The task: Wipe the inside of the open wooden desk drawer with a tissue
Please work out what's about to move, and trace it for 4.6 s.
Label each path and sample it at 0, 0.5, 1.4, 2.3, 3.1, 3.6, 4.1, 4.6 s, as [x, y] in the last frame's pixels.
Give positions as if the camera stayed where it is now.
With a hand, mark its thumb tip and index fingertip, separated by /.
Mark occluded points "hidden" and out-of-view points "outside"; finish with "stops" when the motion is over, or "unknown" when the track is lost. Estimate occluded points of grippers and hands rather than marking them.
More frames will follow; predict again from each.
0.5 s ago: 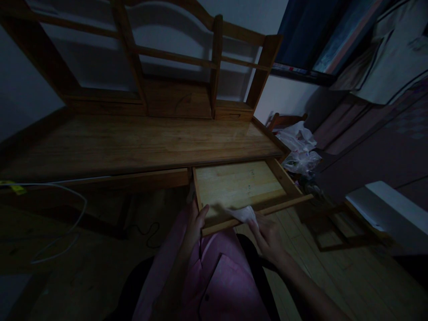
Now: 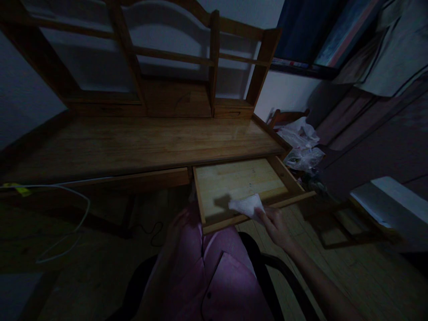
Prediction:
right hand: [258, 211]/[264, 226] [258, 210]/[263, 225] [257, 209]/[265, 222] [257, 208]/[264, 222] [257, 209]/[262, 222] [256, 208]/[262, 222] [257, 209]/[262, 222] [246, 222]/[238, 218]

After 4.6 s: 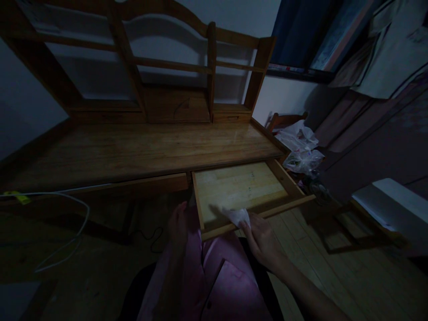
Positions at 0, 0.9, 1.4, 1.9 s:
white tissue: [238, 217] [338, 192] [295, 205] [266, 213]
right hand: [244, 228]/[236, 224] [337, 207]/[339, 192] [293, 214]/[287, 200] [266, 215]/[260, 214]

